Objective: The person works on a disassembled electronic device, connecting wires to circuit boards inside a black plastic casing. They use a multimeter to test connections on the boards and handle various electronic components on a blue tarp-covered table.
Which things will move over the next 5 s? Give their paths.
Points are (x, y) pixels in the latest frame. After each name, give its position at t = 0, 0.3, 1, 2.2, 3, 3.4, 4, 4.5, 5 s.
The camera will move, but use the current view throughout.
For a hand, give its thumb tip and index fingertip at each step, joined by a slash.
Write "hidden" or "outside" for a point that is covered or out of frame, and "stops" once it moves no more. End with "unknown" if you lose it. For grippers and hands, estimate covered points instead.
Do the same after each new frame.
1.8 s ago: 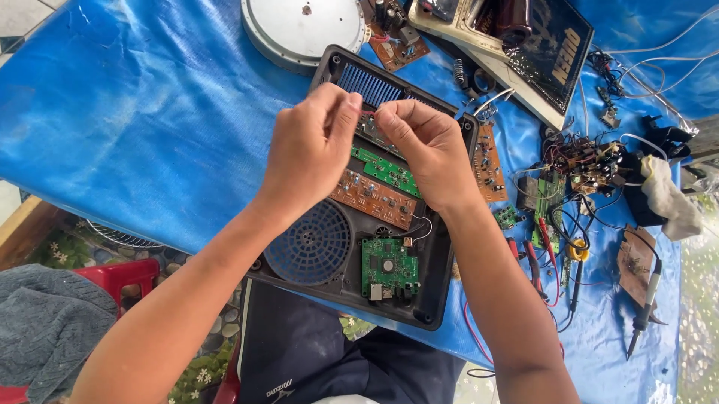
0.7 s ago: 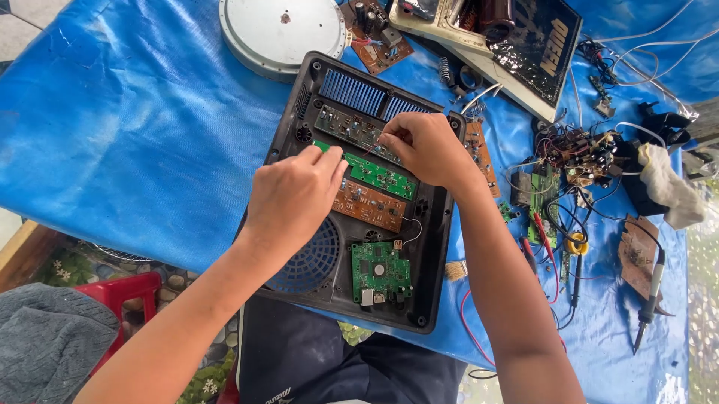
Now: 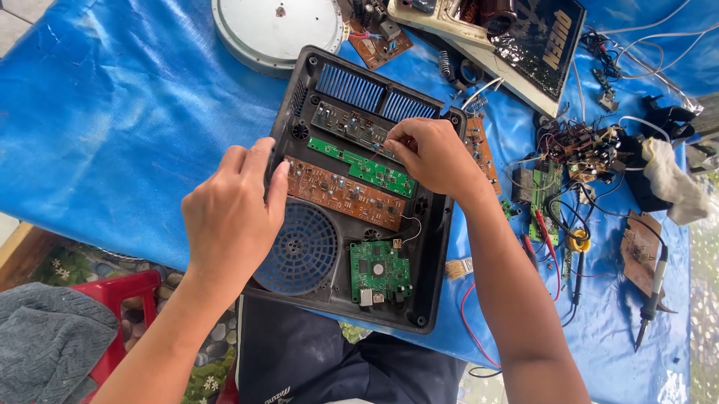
short thin red wire: (382, 147) (379, 146) (370, 149) (369, 154) (366, 152) stops
left hand: (284, 166)/(271, 145) (275, 178)/(261, 163) (267, 183)/(252, 175) (265, 183)/(253, 176) (263, 181)/(251, 174) (263, 181)/(251, 175) (262, 181)/(249, 175) (331, 196)/(343, 169) (357, 195)/(352, 168)
right hand: (391, 142)/(388, 146) (388, 143)/(388, 146) (380, 146)/(380, 145) (375, 153)/(375, 151) (369, 155)/(370, 151) stops

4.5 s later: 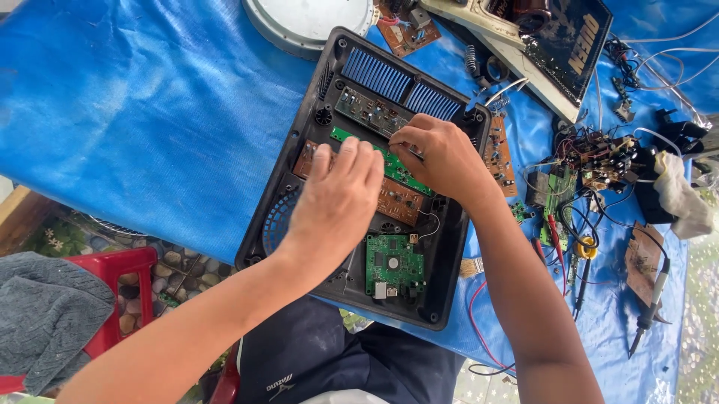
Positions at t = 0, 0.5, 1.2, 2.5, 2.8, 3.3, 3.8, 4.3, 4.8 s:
short thin red wire: (389, 146) (388, 146) (385, 149) hidden hidden hidden hidden (408, 131) (433, 140)
left hand: (356, 187)/(370, 160) (381, 188)/(375, 160) (380, 191)/(374, 163) (375, 189)/(369, 163) (375, 190)/(369, 163) (372, 191)/(369, 163) stops
right hand: (395, 151)/(392, 146) (395, 149)/(392, 146) (385, 152)/(387, 151) (393, 148)/(393, 147) (396, 148)/(395, 145) (392, 148)/(397, 151) (394, 146)/(396, 152) (415, 149)/(406, 134) (442, 148)/(438, 138)

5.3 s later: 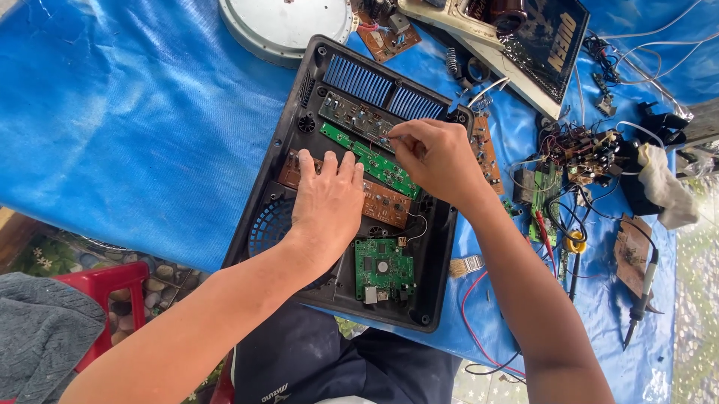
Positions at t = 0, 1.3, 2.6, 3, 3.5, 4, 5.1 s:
left hand: (357, 198)/(357, 170) (345, 199)/(356, 170) stops
right hand: (397, 141)/(389, 135) (383, 155)/(385, 153) (379, 154)/(381, 154) (382, 152)/(388, 156) stops

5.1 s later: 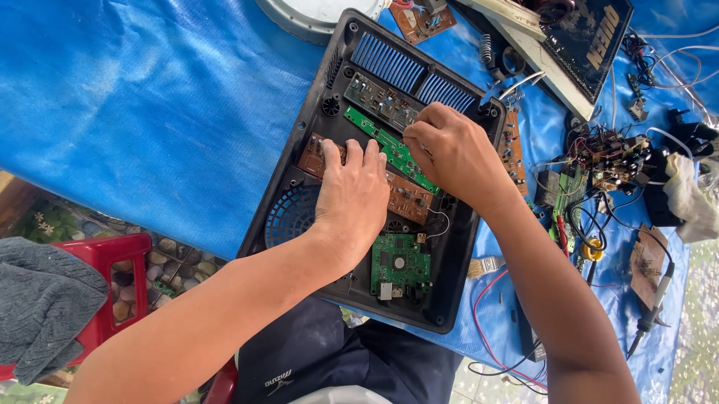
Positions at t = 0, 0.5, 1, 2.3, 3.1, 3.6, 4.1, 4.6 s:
short thin red wire: hidden hidden (403, 134) (422, 148) (412, 140) (405, 135) (399, 136) hidden
right hand: (410, 138)/(414, 143) (408, 143)/(413, 143) (408, 143)/(405, 138) (456, 172)/(450, 143) (401, 131)/(402, 133) (417, 136)/(414, 138) (411, 136)/(414, 147) (410, 149)/(418, 153)

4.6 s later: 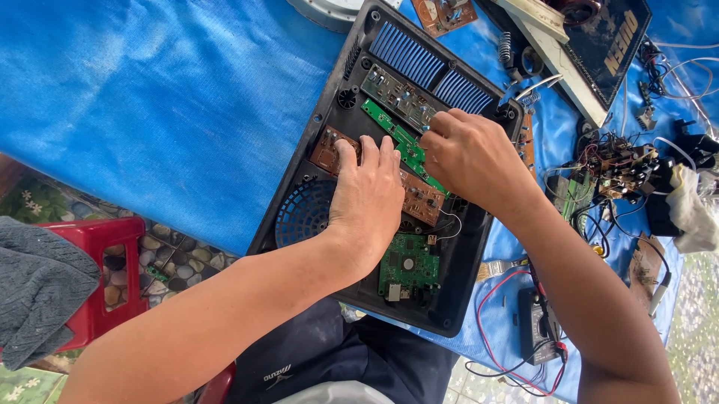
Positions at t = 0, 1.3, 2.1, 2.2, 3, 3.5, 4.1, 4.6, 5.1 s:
right hand: (427, 148)/(434, 153) (430, 144)/(430, 150) (427, 148)/(421, 143) (427, 149)/(421, 143) (424, 143)/(417, 138) (427, 143)/(420, 136) (429, 144)/(421, 136) (432, 157)/(420, 147) (435, 155)/(421, 149)

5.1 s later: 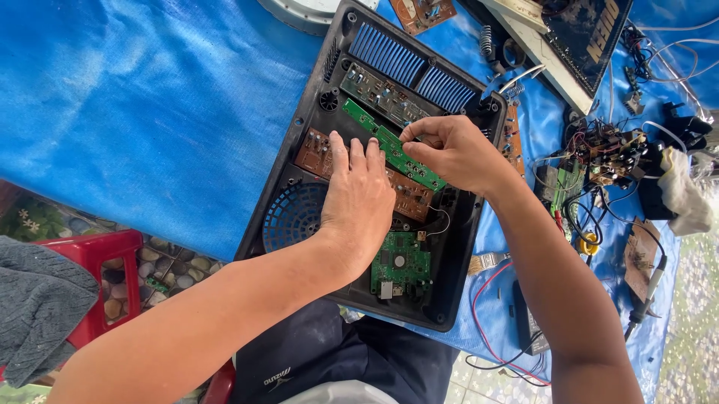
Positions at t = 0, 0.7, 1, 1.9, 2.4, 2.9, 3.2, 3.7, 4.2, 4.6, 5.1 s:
short thin red wire: (402, 141) (401, 140) (403, 143) (402, 144) (400, 141) (400, 140) (398, 140) (398, 143) (423, 146) stops
left hand: (377, 194)/(381, 157) (378, 196)/(381, 159) (379, 197)/(380, 159) (374, 196)/(381, 159) (373, 198)/(379, 159) (376, 192)/(378, 157) (396, 179)/(383, 138) (402, 186)/(382, 142) (397, 181)/(379, 141) stops
right hand: (413, 150)/(399, 145) (409, 152)/(397, 144) (410, 154)/(399, 146) (411, 153)/(398, 146) (410, 151)/(397, 154) (408, 147)/(403, 142) (405, 147)/(400, 138) (406, 148)/(402, 137) (453, 150)/(449, 139) (483, 156)/(478, 145) (443, 168)/(432, 168)

